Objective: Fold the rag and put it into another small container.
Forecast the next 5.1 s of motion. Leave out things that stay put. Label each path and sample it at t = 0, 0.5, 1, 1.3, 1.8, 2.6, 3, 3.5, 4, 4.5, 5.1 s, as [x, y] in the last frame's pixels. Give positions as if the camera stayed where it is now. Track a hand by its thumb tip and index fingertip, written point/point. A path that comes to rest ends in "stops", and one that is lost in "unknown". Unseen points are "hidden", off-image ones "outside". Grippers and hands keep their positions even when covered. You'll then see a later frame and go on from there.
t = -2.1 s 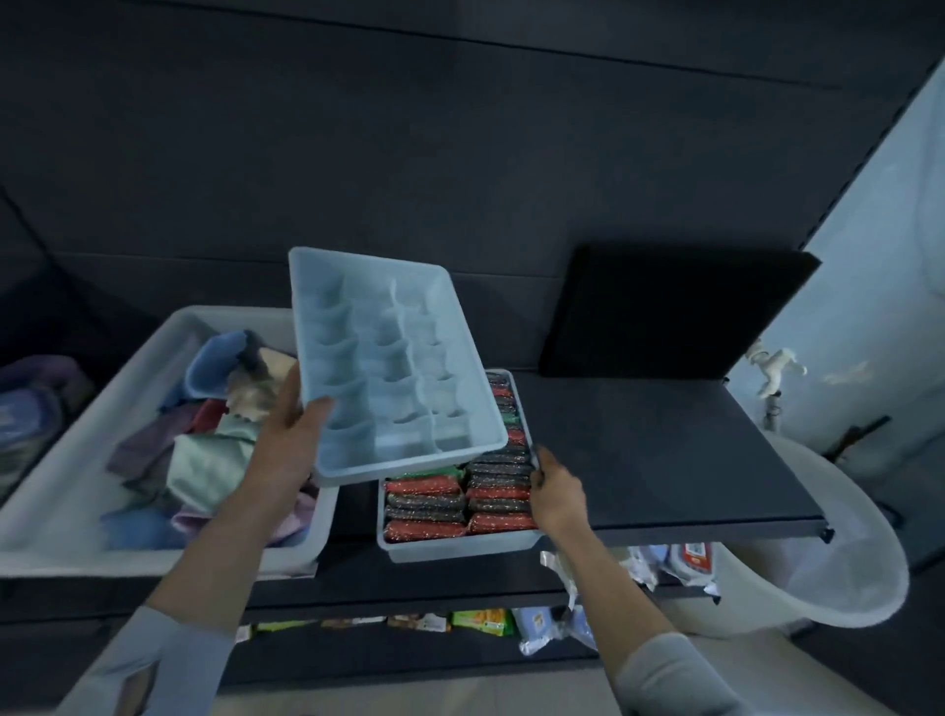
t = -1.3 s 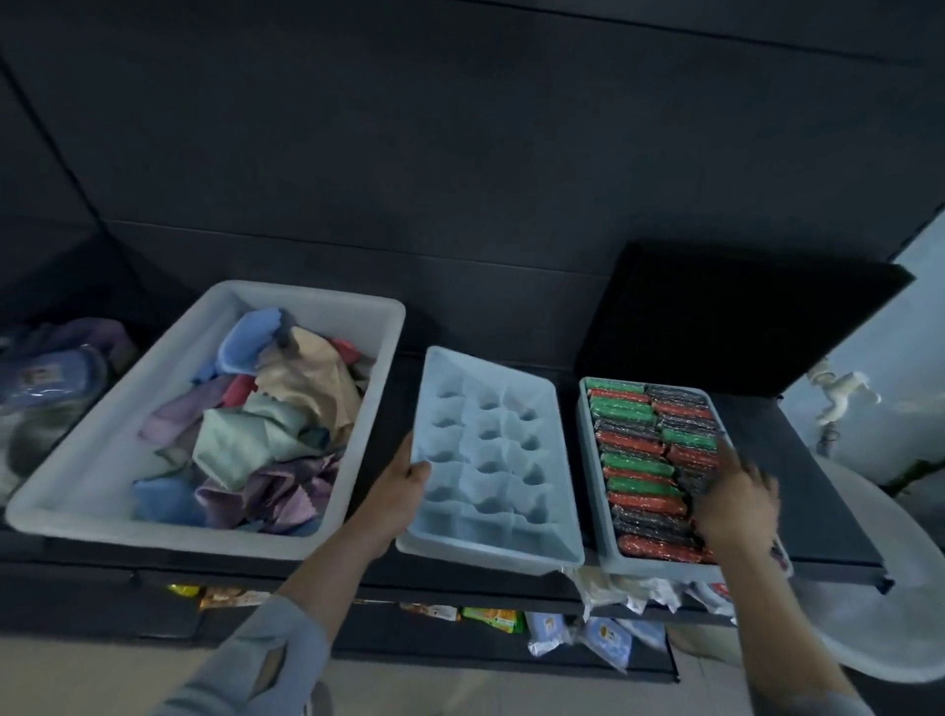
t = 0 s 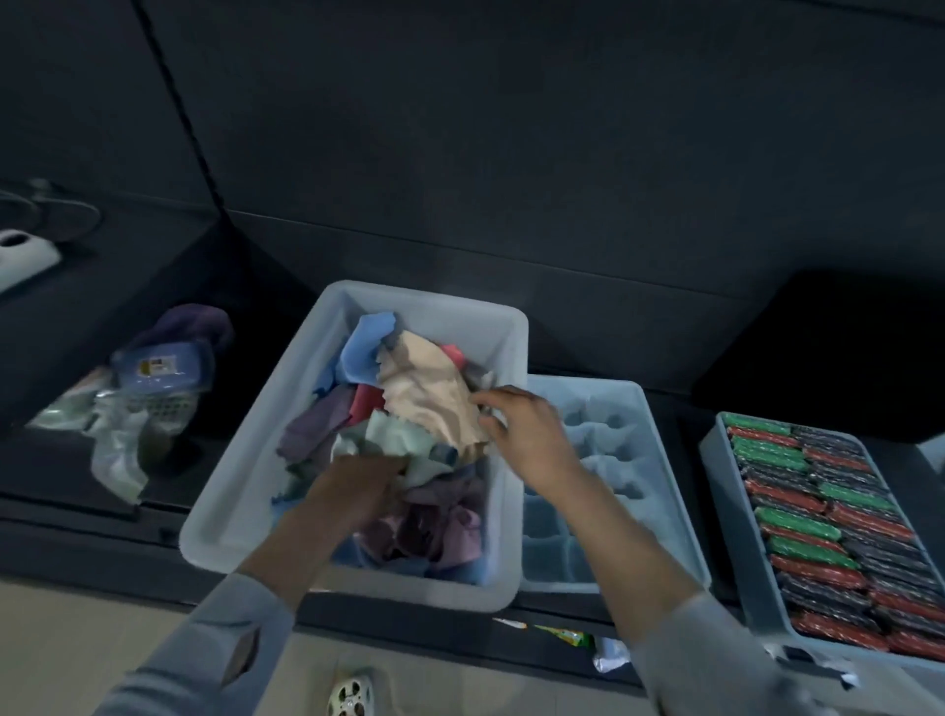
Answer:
beige rag: [431, 390] [385, 363] [391, 354] [387, 312] [463, 302] [414, 292] [452, 318] [422, 321] [453, 315] [456, 303] [449, 284]
left hand: [396, 484]/[403, 456] [365, 415]/[373, 411] [404, 357]/[398, 368] [429, 280]/[414, 270] [468, 278]/[463, 259] [470, 225]/[473, 221] [400, 294]/[352, 303] [464, 234]/[458, 242] [448, 225]/[460, 217] [480, 245]/[480, 244] [453, 222]/[473, 229]
right hand: [479, 418]/[467, 399] [449, 374]/[441, 375] [430, 377]/[434, 366] [468, 280]/[465, 286] [510, 219]/[524, 260] [452, 280]/[473, 246] [562, 202]/[562, 223] [479, 233]/[500, 284] [470, 275]/[504, 299] [549, 217]/[528, 249] [548, 239]/[550, 242]

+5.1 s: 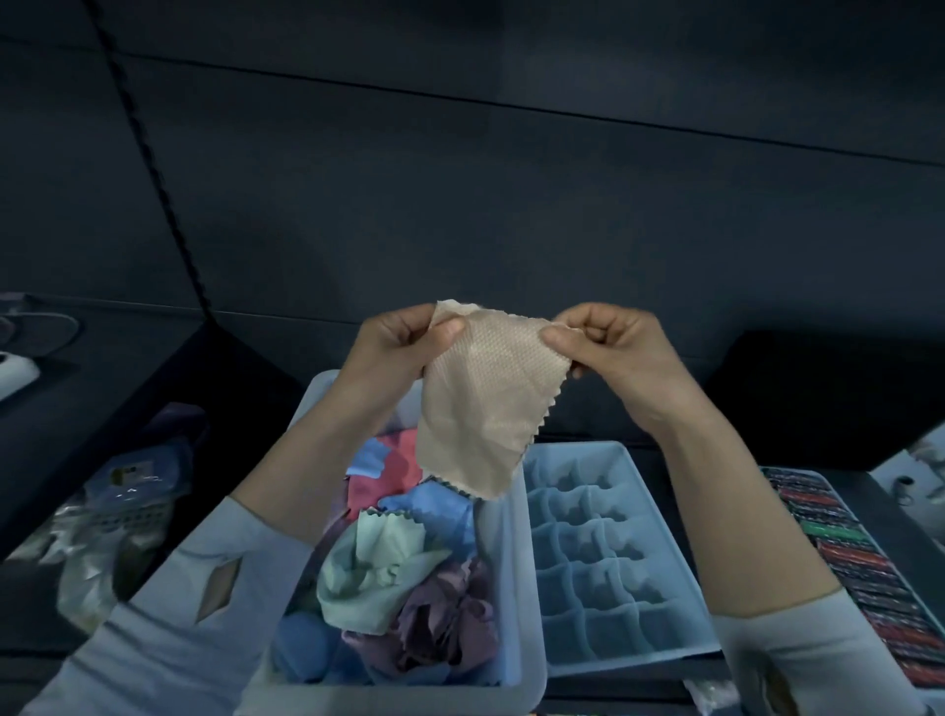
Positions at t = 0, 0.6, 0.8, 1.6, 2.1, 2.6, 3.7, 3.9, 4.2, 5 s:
beige rag: [484, 396] [483, 391] [489, 400] [493, 376] [520, 380] [515, 413] [500, 399] [501, 403] [510, 421] [604, 508]
left hand: [459, 325]/[475, 328] [483, 320]/[456, 361] [501, 314]/[506, 350] [471, 306]/[488, 308] [489, 392]/[500, 379] [476, 375]/[502, 364] [493, 433]/[499, 389] [486, 417]/[500, 404] [503, 433]/[504, 405] [536, 495]/[570, 481]
right hand: [546, 336]/[547, 337] [519, 322]/[535, 330] [509, 312]/[516, 321] [499, 395]/[493, 390] [531, 397]/[515, 390] [547, 370]/[525, 349] [516, 413]/[517, 426] [521, 417]/[540, 412] [523, 430]/[520, 408] [617, 517]/[612, 497]

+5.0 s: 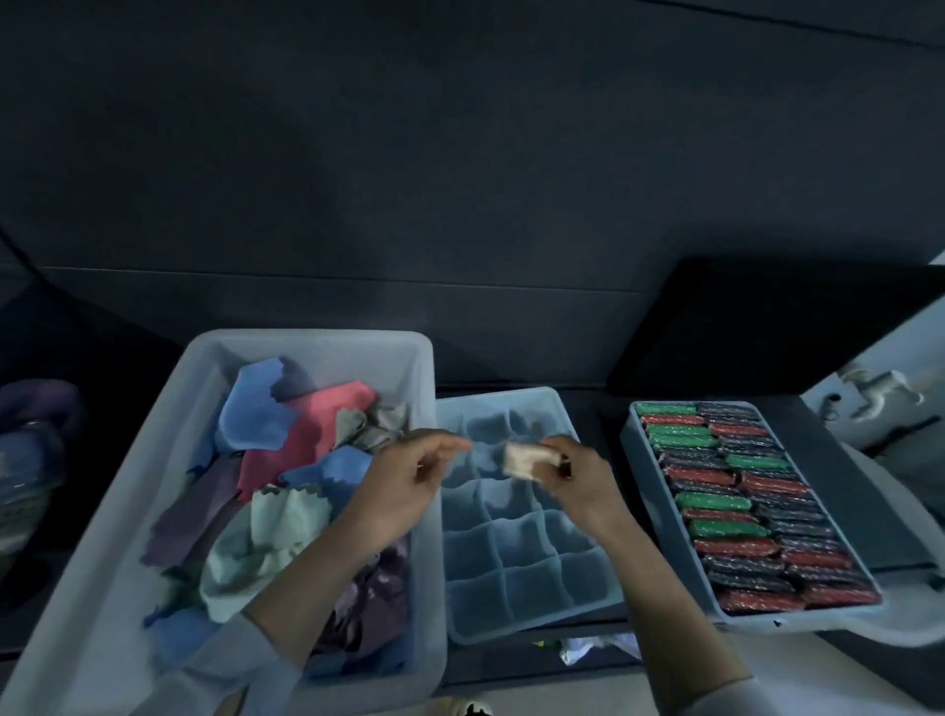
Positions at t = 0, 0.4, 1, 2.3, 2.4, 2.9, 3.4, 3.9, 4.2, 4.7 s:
light blue divided organizer tray: [514, 517] [572, 507] [564, 494] [514, 501] stops
large white plastic bin: [266, 517] [266, 517] [266, 517] [155, 515] [170, 517] stops
beige rag: [527, 461] [595, 473] [501, 420] [492, 423] stops
light blue rag: [254, 407] [254, 407] [254, 407] [254, 407] [254, 407] [294, 372] [347, 412] [349, 354] [323, 391] [377, 369]
left hand: [443, 459]/[476, 443] [494, 471]/[496, 428] [500, 470]/[484, 417] [328, 424]/[321, 404] [258, 411]/[245, 384] [272, 365]/[264, 315] [339, 270]/[364, 234] [321, 295]/[289, 298] [332, 338]/[346, 288] [314, 335]/[297, 322]
right hand: [539, 470]/[535, 449] [605, 472]/[600, 459] [504, 418]/[492, 416] [371, 440]/[357, 420] [365, 440]/[350, 406] [337, 375]/[333, 362] [338, 292]/[318, 287] [426, 248]/[432, 244] [357, 323]/[364, 315] [402, 260]/[412, 264]

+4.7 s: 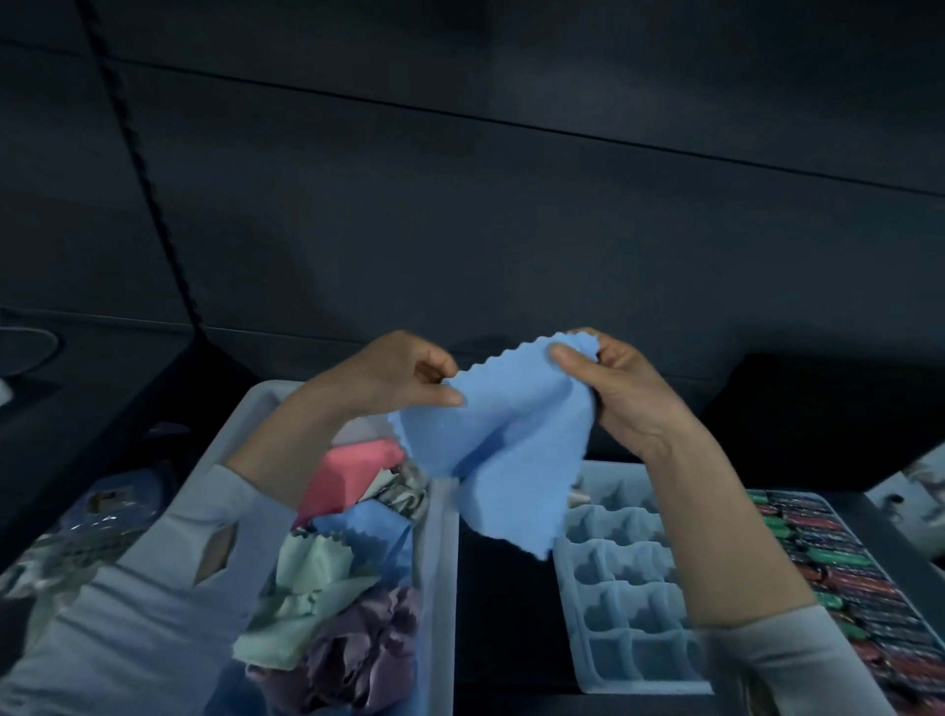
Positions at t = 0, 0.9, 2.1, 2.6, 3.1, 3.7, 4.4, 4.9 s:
light blue rag: [509, 435] [488, 451] [519, 459] [514, 419] [511, 412] [511, 402] [490, 417] [506, 423]
left hand: [462, 403]/[454, 391] [488, 371]/[503, 374] [498, 346]/[482, 385] [532, 357]/[544, 344] [502, 340]/[522, 345] [515, 388]/[525, 369] [493, 349]/[503, 346] [530, 355]/[533, 337]
right hand: [554, 349]/[560, 352] [525, 383]/[532, 375] [566, 367]/[585, 376] [547, 345]/[530, 344] [531, 405]/[516, 398] [549, 372]/[555, 362] [539, 357]/[535, 352] [539, 332]/[537, 342]

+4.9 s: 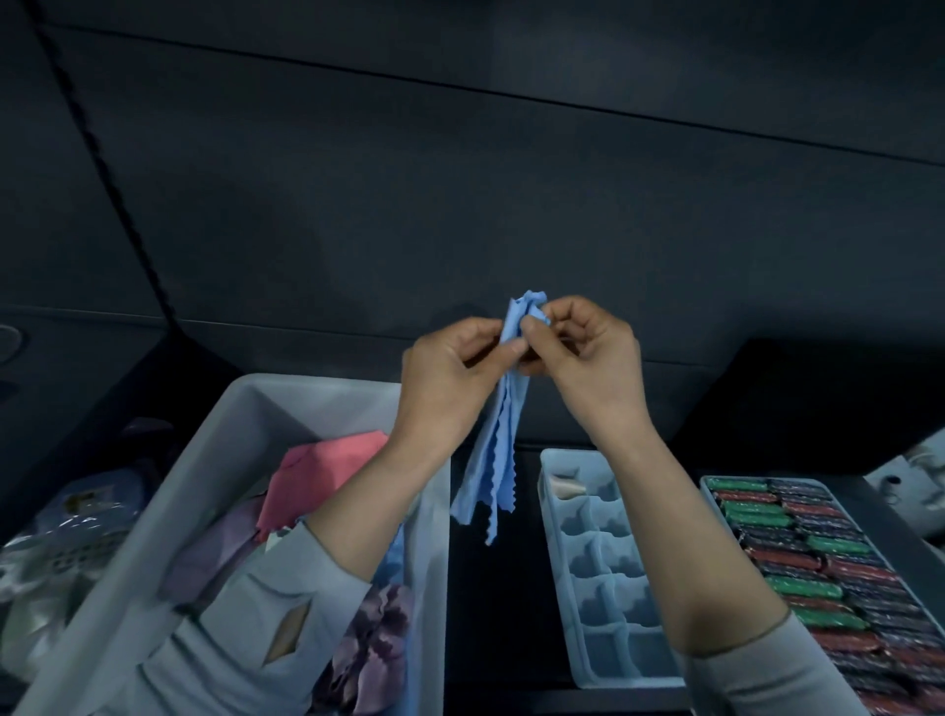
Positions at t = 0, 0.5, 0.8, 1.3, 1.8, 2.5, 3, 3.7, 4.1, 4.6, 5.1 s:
light blue rag: [499, 413] [501, 385] [508, 470] [532, 446] [517, 423] [512, 408] [552, 440] [648, 549] [619, 478] [605, 478] [601, 474]
left hand: [519, 348]/[523, 328] [504, 320]/[508, 308] [502, 424]/[508, 408] [501, 407]/[518, 376] [495, 409]/[505, 395] [496, 445]/[522, 411] [527, 441]/[533, 409] [569, 536]/[605, 538] [557, 514]/[548, 479] stops
right hand: [529, 322]/[528, 333] [509, 406]/[497, 392] [519, 415]/[504, 406] [559, 414]/[540, 426] [549, 434]/[516, 390] [524, 424]/[544, 414] [564, 443]/[554, 421] [645, 559]/[635, 534] [624, 486]/[613, 471] [607, 482]/[600, 484] [594, 478]/[585, 466]

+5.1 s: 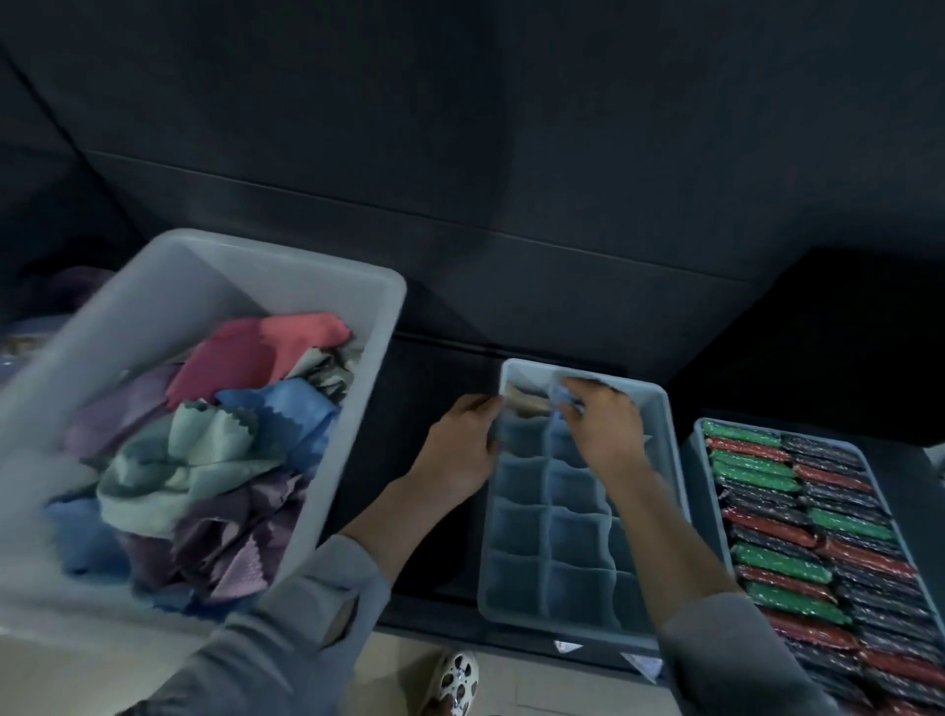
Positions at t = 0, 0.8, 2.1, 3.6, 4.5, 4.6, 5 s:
light blue rag: [561, 397] [520, 420] stops
mint green rag: [177, 468] [181, 455] [242, 287] [295, 292] [311, 270] [334, 306] [304, 269]
left hand: [499, 433]/[506, 389] [209, 393]/[214, 390] [205, 108]/[193, 124] [279, 193]/[257, 124] [285, 110]/[302, 130] [305, 124]/[306, 197] [320, 125]/[369, 170]
right hand: [566, 400]/[560, 385] [267, 426]/[266, 373] [300, 279]/[342, 289] [368, 176]/[375, 142] [403, 149]/[426, 160] [419, 159]/[448, 182] [360, 150]/[362, 172]

